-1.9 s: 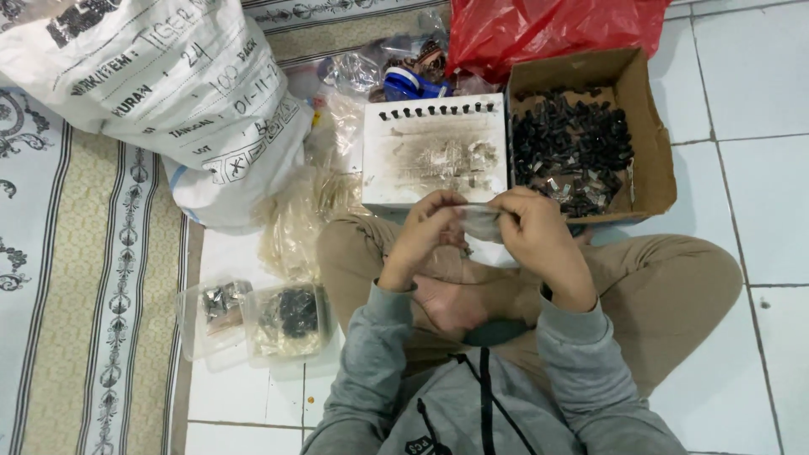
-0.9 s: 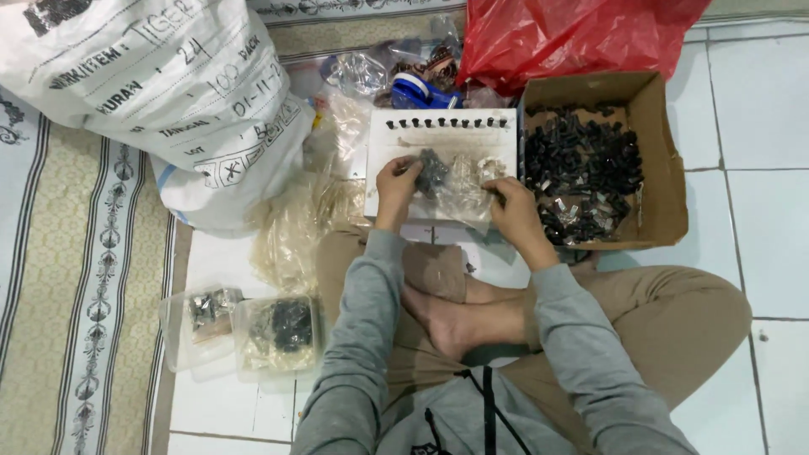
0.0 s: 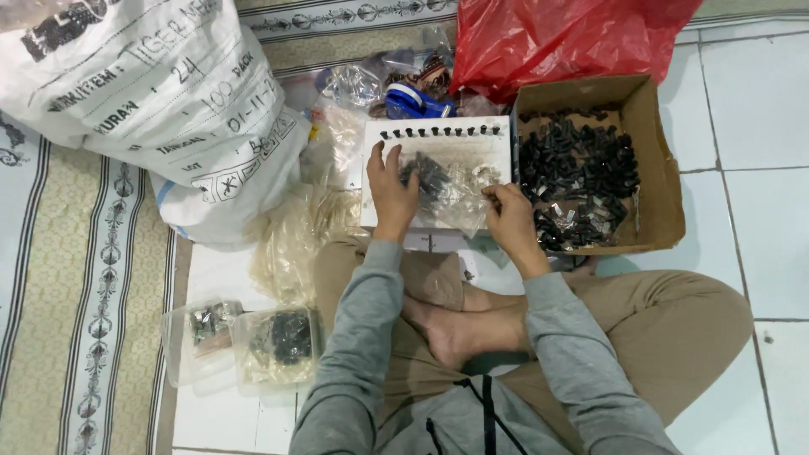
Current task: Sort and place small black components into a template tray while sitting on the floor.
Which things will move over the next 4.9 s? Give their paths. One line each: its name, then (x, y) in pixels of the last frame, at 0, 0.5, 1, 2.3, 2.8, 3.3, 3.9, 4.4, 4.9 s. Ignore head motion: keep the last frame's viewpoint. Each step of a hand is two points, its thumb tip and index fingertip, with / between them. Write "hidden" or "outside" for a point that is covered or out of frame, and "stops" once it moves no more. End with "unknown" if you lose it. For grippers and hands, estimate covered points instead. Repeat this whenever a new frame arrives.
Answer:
clear plastic bag of black components: (436, 186) (435, 186) (437, 182) (429, 182) (430, 187) (426, 184) (425, 181) (424, 175) (425, 173)
left hand: (414, 172)/(398, 146) (408, 179)/(393, 169) (427, 170)/(417, 142) (431, 240)/(439, 233) (427, 232)/(424, 221) (430, 247)/(428, 228) (419, 205)/(415, 206) (442, 202)/(427, 171) (446, 202)/(427, 169)
right hand: (491, 206)/(482, 192) (489, 210)/(479, 194) (463, 234)/(462, 205) (459, 234)/(453, 229) (457, 222)/(458, 212) (451, 234)/(452, 220) (447, 198)/(452, 196) stops

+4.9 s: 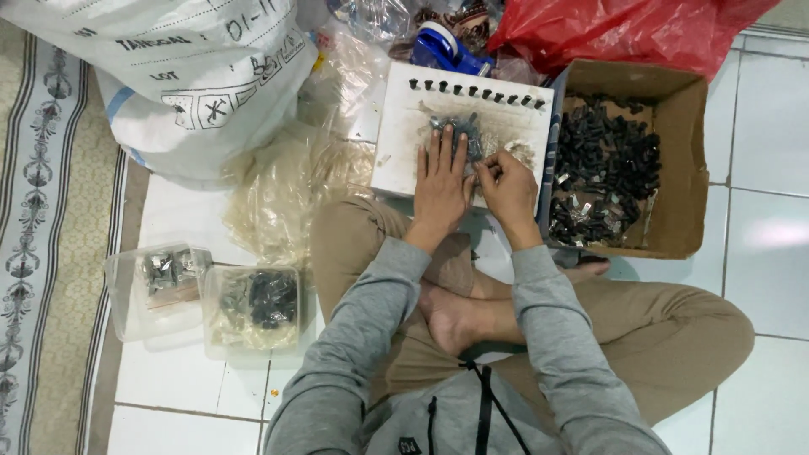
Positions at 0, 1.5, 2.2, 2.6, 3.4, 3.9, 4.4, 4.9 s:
strip of clear tape: hidden hidden hidden (493, 61) (508, 61) (471, 162) (468, 155) (468, 154)
left hand: (476, 176)/(464, 134) (481, 207)/(472, 164) (479, 202)/(473, 164) (480, 210)/(471, 168) (477, 212)/(467, 168) (473, 220)/(462, 178) stops
right hand: (478, 168)/(482, 166) (471, 57)/(475, 57) (476, 55)/(478, 56) (493, 69)/(497, 62) (510, 66)/(516, 52) (472, 165)/(479, 150) (463, 161)/(476, 146) (465, 162)/(478, 146)

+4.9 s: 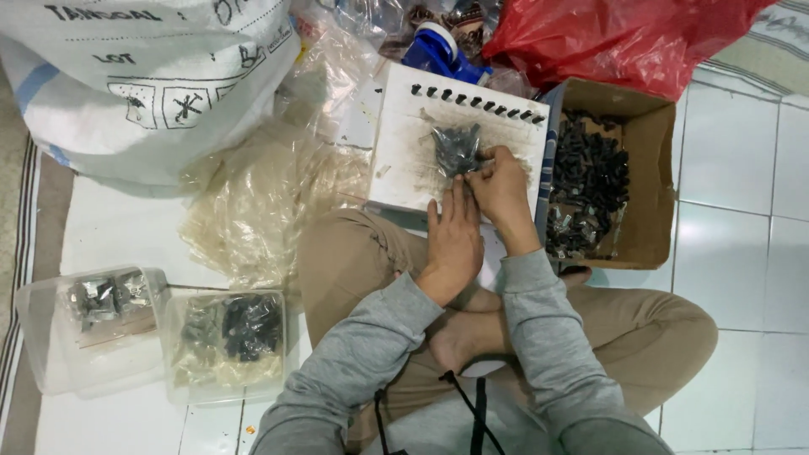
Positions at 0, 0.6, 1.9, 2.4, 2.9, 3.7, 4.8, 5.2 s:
clear plastic bag of black components: (456, 150) (461, 150) (490, 188) (482, 188) (502, 188) (479, 178) (428, 208) (217, 356)
left hand: (478, 238)/(469, 196) (470, 231)/(476, 195) (457, 172)/(465, 172) (472, 186)/(459, 172) (483, 186)/(476, 148) (484, 206)/(483, 164) (406, 242)/(383, 207) (203, 393)/(165, 383)
right hand: (468, 177)/(481, 160) (480, 179)/(497, 169) (511, 199)/(521, 186) (503, 197)/(518, 179) (535, 190)/(541, 168) (472, 217)/(490, 177) (449, 200)/(455, 191) (230, 329)/(218, 317)

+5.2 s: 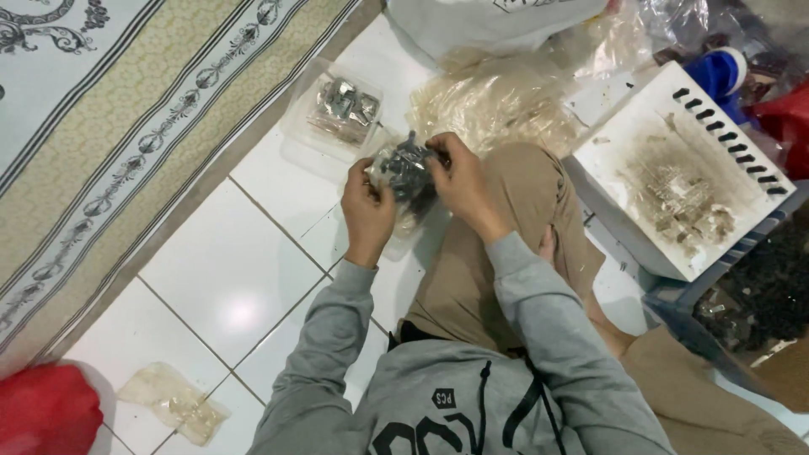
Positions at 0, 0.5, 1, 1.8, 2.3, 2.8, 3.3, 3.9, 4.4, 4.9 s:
clear plastic bag of black components: (404, 171) (385, 163) (405, 173) (404, 164) (394, 171) stops
left hand: (383, 185)/(372, 158) (399, 207)/(384, 169) (406, 207)/(390, 170) (412, 201)/(393, 165) (784, 238)/outside (770, 255)/(766, 255) (806, 286)/(796, 281) outside (759, 278)/(762, 272) (759, 276)/(756, 273)
right hand: (428, 158)/(429, 143) (390, 195)/(389, 164) (438, 217)/(443, 205) (622, 273)/(609, 284) outside outside outside outside/(806, 303) (783, 290)/(776, 289) (770, 279)/(756, 281)

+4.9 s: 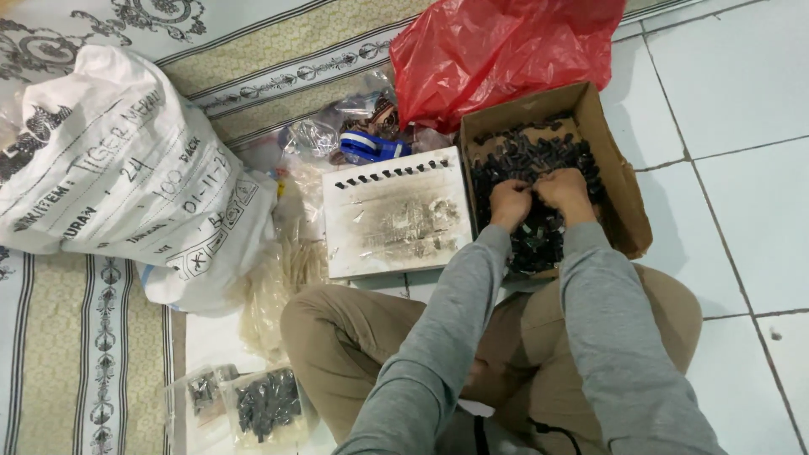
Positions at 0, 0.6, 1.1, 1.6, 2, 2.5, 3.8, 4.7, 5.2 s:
small black component: (530, 188) (459, 184) (458, 191) (466, 193) (464, 191) (463, 194) (454, 173) (454, 175) (449, 176)
left hand: (527, 190)/(529, 187) (453, 186)/(455, 181) (439, 189)/(441, 180) (444, 190)/(444, 179) (441, 186)/(440, 178) (441, 187)/(442, 180) (437, 192)/(430, 173) (439, 192)/(435, 174) (442, 187)/(439, 179)
right hand: (539, 181)/(543, 185) (502, 161)/(501, 157) (463, 175)/(461, 173) (456, 180)/(454, 179) (457, 184)/(455, 182) (454, 184)/(453, 184) (441, 171)/(441, 165) (443, 177)/(439, 165) (474, 154)/(473, 140)

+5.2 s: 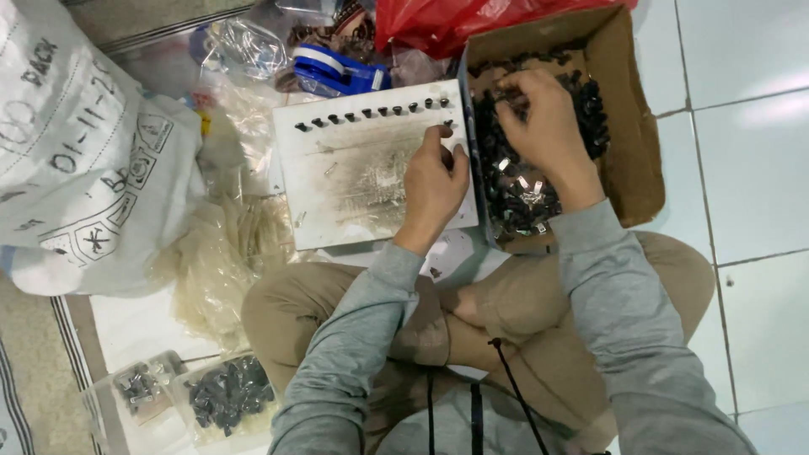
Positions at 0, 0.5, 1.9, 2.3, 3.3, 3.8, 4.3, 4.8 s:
left hand: (458, 148)/(452, 135) (522, 187)/(522, 187) (506, 139)/(503, 137) (526, 155)/(529, 144) (520, 160)/(522, 153) (514, 160)/(517, 154) (516, 151)/(520, 144) (516, 145)/(519, 136)
right hand: (500, 103)/(499, 83) (525, 151)/(521, 146) (507, 143)/(509, 145) (561, 136)/(559, 127) (539, 164)/(529, 161) (552, 148)/(548, 153) (542, 143)/(542, 143) (514, 177)/(509, 181)

